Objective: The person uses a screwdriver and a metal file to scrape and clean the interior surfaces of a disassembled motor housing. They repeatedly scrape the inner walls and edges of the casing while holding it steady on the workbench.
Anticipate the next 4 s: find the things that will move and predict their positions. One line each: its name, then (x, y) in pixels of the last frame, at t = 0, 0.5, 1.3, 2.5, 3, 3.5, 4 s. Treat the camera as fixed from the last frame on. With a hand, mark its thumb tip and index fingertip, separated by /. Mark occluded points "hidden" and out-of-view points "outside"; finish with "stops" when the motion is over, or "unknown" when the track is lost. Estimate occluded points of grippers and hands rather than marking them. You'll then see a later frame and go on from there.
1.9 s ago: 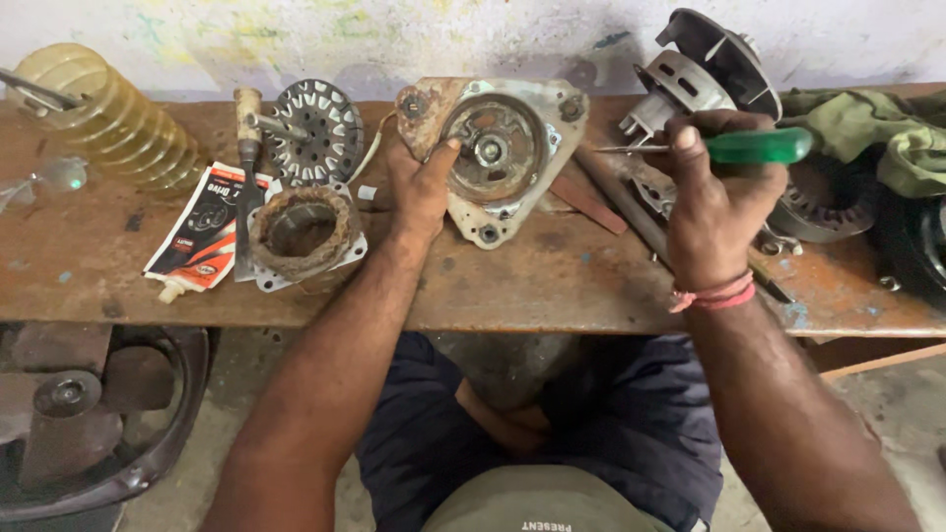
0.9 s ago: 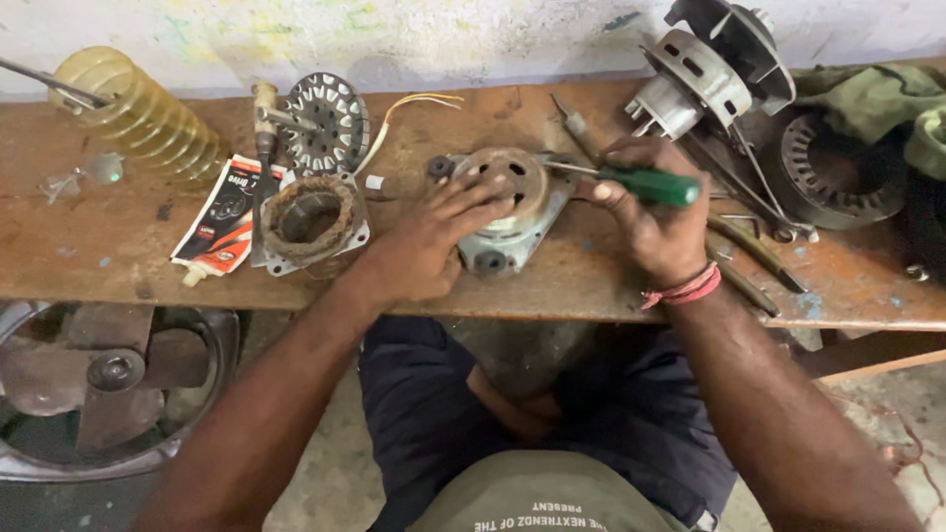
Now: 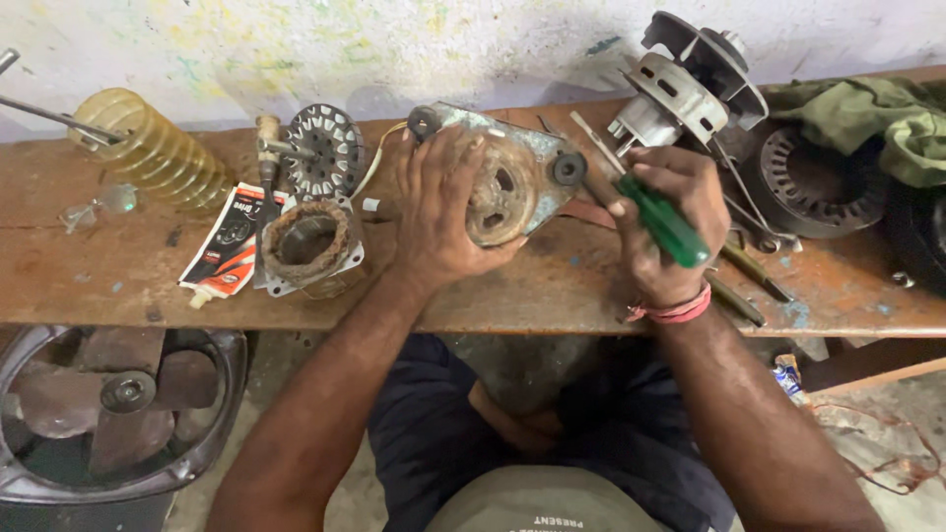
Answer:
green-handled screwdriver: (645, 199) (606, 230) (608, 230) (619, 239) (614, 239) (606, 253) (607, 272)
left hand: (521, 241)/(479, 147) (528, 245)/(487, 142) (514, 240)/(515, 156) (521, 234)/(505, 157) (520, 250)/(517, 166) (519, 235)/(509, 156) (516, 245)/(509, 161)
right hand: (612, 193)/(644, 170) (573, 215)/(599, 203) (560, 199)/(581, 199) (581, 212)/(593, 208) (572, 206)/(568, 197) (568, 232)/(560, 218) (577, 259)/(579, 245)

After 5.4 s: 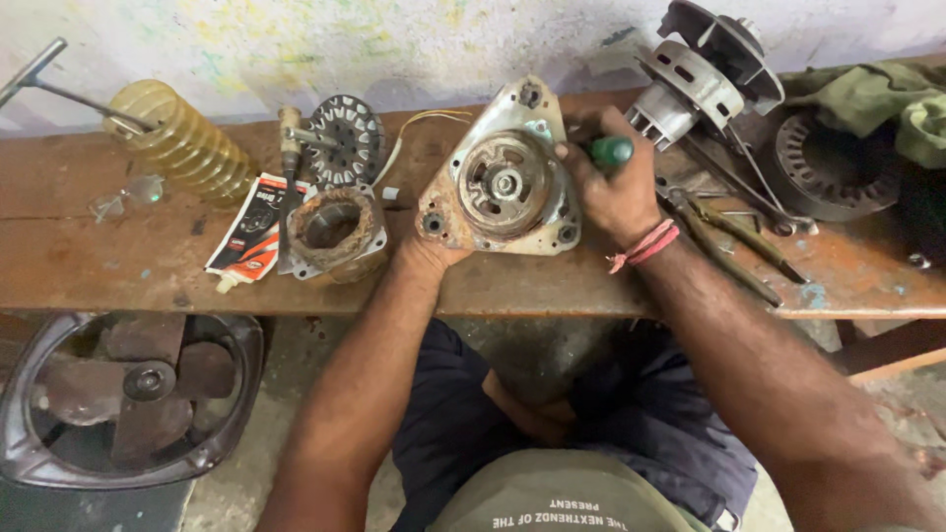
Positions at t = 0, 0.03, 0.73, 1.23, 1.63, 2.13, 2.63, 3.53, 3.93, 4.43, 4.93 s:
green-handled screwdriver: (603, 151) (604, 147) (681, 174) (677, 177) (691, 193) stops
long flat metal file: hidden hidden (616, 198) (616, 198) (616, 198) (616, 198) (616, 198) (607, 183) (615, 152) (554, 193) (525, 174)
left hand: (458, 173)/(524, 156) (455, 170)/(522, 155) (479, 176)/(479, 150) (481, 174)/(479, 146) (478, 177)/(476, 148) (476, 182)/(473, 145) (475, 181)/(471, 146) (478, 174)/(449, 134) (537, 185)/(468, 105) (555, 212)/(493, 117) (556, 210)/(491, 120)
right hand: (562, 147)/(571, 127) (562, 146)/(570, 124) (650, 144)/(658, 126) (720, 195)/(719, 167) (683, 214)/(712, 206) (615, 221)/(614, 185) (578, 239)/(577, 189) (645, 214)/(656, 194) (643, 185)/(652, 148) (594, 222)/(593, 191) (567, 216)/(547, 181)

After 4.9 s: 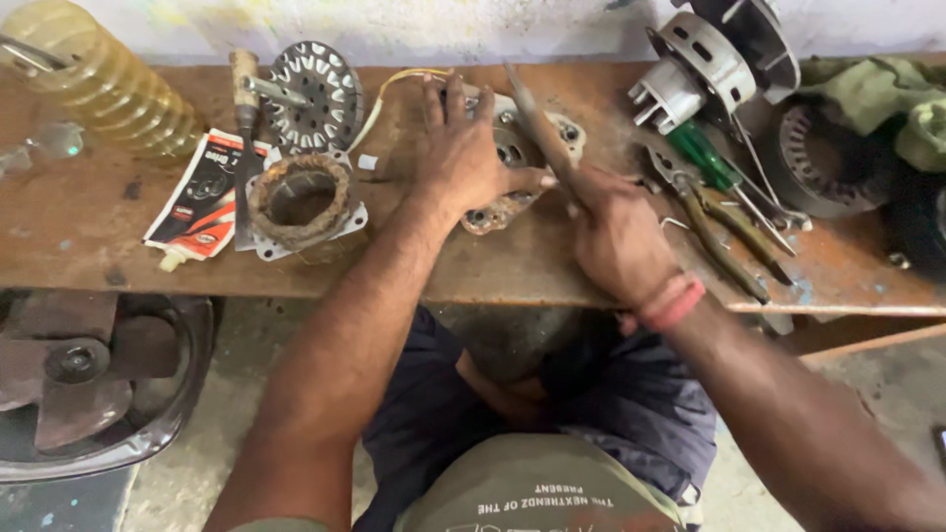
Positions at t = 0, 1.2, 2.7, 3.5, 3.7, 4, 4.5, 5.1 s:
long flat metal file: (556, 154) (568, 148) (553, 137) (553, 142) (553, 129) (554, 142) (556, 140) (551, 129)
right hand: (568, 197)/(549, 158) (592, 195)/(582, 158) (574, 189)/(561, 160) (565, 175)/(551, 146) stops

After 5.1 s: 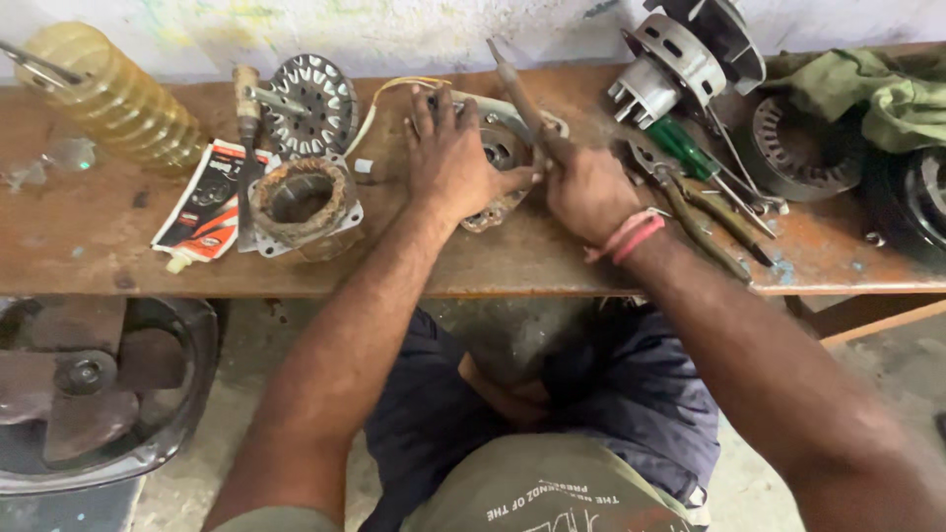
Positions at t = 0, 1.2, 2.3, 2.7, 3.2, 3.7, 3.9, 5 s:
long flat metal file: (538, 130) (628, 216) (576, 134) (629, 207) stops
reddish-brown sandpaper strip: hidden (581, 171) (580, 168) (579, 167) (555, 168) (535, 151) (539, 140) (543, 128)
left hand: (535, 181)/(465, 96) (529, 179)/(466, 103) (451, 141)/(411, 88) (452, 137)/(410, 91) (456, 143)/(444, 112) (433, 139)/(411, 102) (433, 138)/(415, 109) (437, 128)/(402, 88)
right hand: (560, 176)/(545, 145) (637, 235)/(640, 192) (579, 192)/(576, 173) (597, 196)/(600, 181) (558, 170)/(555, 160) (537, 146)/(556, 142) (533, 138)/(565, 137) (541, 136)/(563, 139)

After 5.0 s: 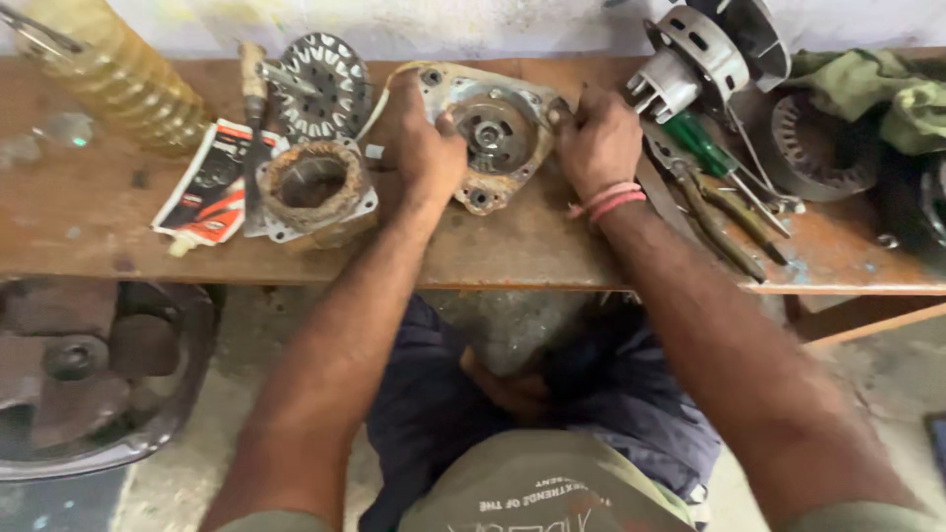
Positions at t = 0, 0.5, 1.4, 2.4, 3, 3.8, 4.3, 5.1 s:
reddish-brown sandpaper strip: (559, 118) (539, 157) (535, 154) hidden (538, 143) hidden hidden (530, 146)
right hand: (555, 127)/(577, 131) (545, 136)/(557, 137) (542, 139)/(558, 135) (548, 117)/(562, 128) (545, 120)/(556, 126) (547, 124)/(562, 130) (554, 118)/(567, 119) (530, 132)/(548, 129)

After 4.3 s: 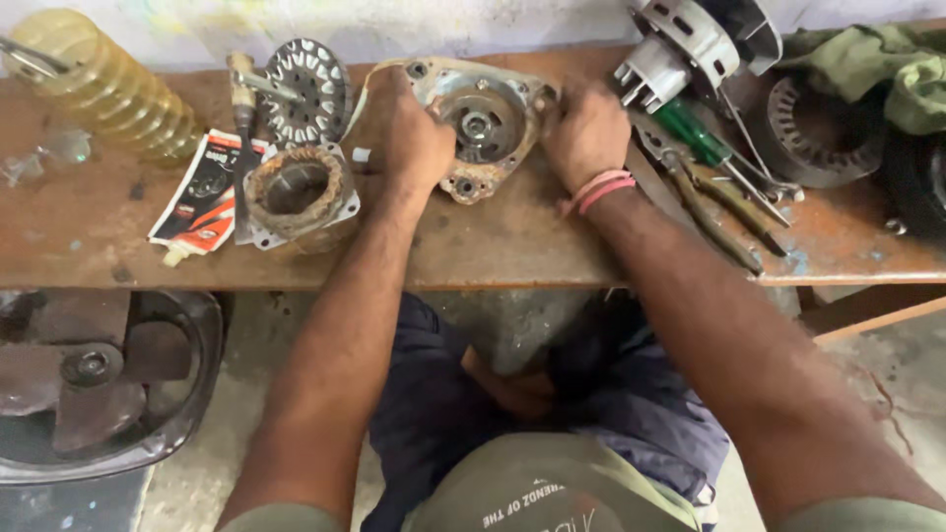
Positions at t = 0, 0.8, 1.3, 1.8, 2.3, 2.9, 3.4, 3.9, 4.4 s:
reddish-brown sandpaper strip: hidden (525, 137) hidden hidden hidden hidden hidden hidden (545, 161)
right hand: (547, 112)/(560, 112) (523, 128)/(541, 123) (541, 111)/(556, 115) (528, 127)/(544, 124) (529, 115)/(548, 115) (536, 113)/(550, 111) (532, 126)/(543, 122) (532, 116)/(553, 121) (589, 133)/(603, 136)

